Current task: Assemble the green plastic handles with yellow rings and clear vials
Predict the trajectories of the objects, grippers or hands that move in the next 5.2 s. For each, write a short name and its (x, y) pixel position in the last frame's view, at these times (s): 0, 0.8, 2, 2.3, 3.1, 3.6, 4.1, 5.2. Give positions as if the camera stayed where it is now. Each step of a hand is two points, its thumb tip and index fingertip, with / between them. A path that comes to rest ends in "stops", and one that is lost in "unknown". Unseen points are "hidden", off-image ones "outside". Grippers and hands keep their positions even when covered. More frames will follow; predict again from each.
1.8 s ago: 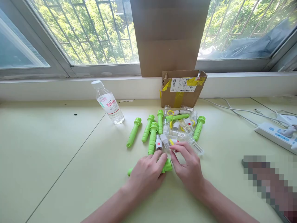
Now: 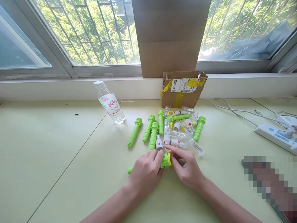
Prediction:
green plastic handle: (152, 165) (152, 165) (153, 164) (153, 164) (157, 173) (157, 174) (158, 172) (160, 165)
yellow plastic ring: (169, 159) (169, 157) (168, 157) (170, 155) (169, 150) (168, 150) (171, 151) (173, 148)
left hand: (158, 162)/(163, 155) (165, 162)/(166, 154) (160, 161)/(165, 148) (159, 160)/(165, 147) (167, 164)/(167, 143) (169, 162)/(170, 146) (171, 161)/(171, 145) (168, 156)/(167, 152)
right hand: (172, 157)/(163, 148) (169, 161)/(162, 144) (165, 167)/(165, 144) (164, 167)/(164, 146) (167, 159)/(164, 147) (167, 159)/(171, 154) (167, 158)/(176, 157) (171, 159)/(176, 154)

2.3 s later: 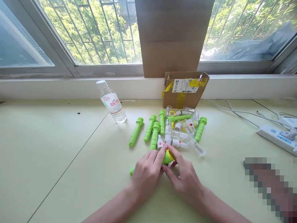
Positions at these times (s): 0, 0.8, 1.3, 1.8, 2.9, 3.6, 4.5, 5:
green plastic handle: (154, 164) (157, 173) (158, 174) (159, 172) (161, 165) (163, 161) stops
yellow plastic ring: (171, 155) (170, 150) (169, 150) (172, 151) (174, 148) (176, 148) (181, 146) (179, 150)
left hand: (160, 160)/(166, 147) (168, 164)/(168, 143) (170, 162)/(171, 147) (172, 162)/(172, 145) (169, 156)/(168, 152) (174, 162)/(162, 163) (172, 161)/(168, 163) (173, 164)/(167, 165)
right hand: (165, 167)/(166, 146) (168, 159)/(165, 147) (168, 159)/(172, 155) (169, 158)/(177, 157) (172, 159)/(177, 155) (171, 160)/(179, 155) (181, 149)/(177, 144) (179, 154)/(177, 147)

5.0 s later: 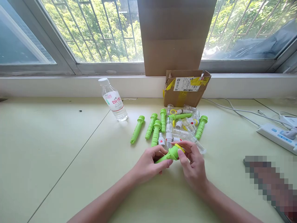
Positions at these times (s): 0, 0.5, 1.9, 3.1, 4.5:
right hand: (180, 151)/(178, 145) (174, 154)/(171, 140) (181, 151)/(176, 142) (177, 151)/(179, 148) (177, 153)/(182, 153)

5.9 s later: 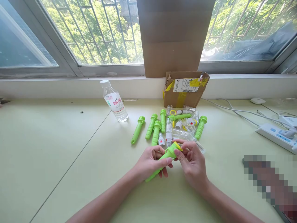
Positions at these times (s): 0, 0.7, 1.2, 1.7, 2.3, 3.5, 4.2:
green plastic handle: (163, 162) (165, 155) (169, 153) (169, 151) (169, 151) (168, 150) (166, 150)
yellow plastic ring: (178, 146) (179, 145) (184, 141) (183, 141) (183, 141) (181, 142) (180, 143)
left hand: (174, 159)/(165, 159) (174, 158)/(169, 160) (171, 159)/(169, 151) (173, 156)/(170, 153) (170, 152)/(168, 154) (169, 151)/(164, 157) (169, 154)/(162, 155)
right hand: (177, 151)/(182, 152) (176, 150)/(181, 151) (182, 143)/(186, 144) (181, 143)/(186, 145) (178, 148)/(185, 146) (175, 148)/(185, 147) (173, 150)/(183, 146)

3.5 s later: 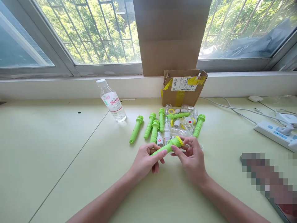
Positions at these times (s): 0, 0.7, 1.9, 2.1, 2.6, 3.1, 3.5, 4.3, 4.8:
left hand: (167, 150)/(163, 156) (167, 153)/(161, 154) (163, 156)/(162, 156) (165, 155)/(160, 154) (168, 152)/(159, 154) (166, 149)/(159, 155) (164, 156)/(162, 153) (166, 150)/(158, 152) (165, 147)/(159, 152)

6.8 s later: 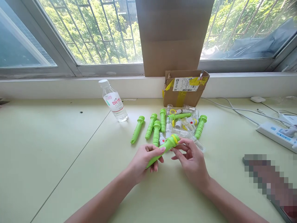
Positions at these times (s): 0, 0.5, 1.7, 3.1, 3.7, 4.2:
left hand: (166, 148)/(159, 157) (168, 154)/(162, 151) (168, 149)/(166, 157) (171, 154)/(162, 157) (168, 148)/(165, 156) (172, 156)/(164, 154)

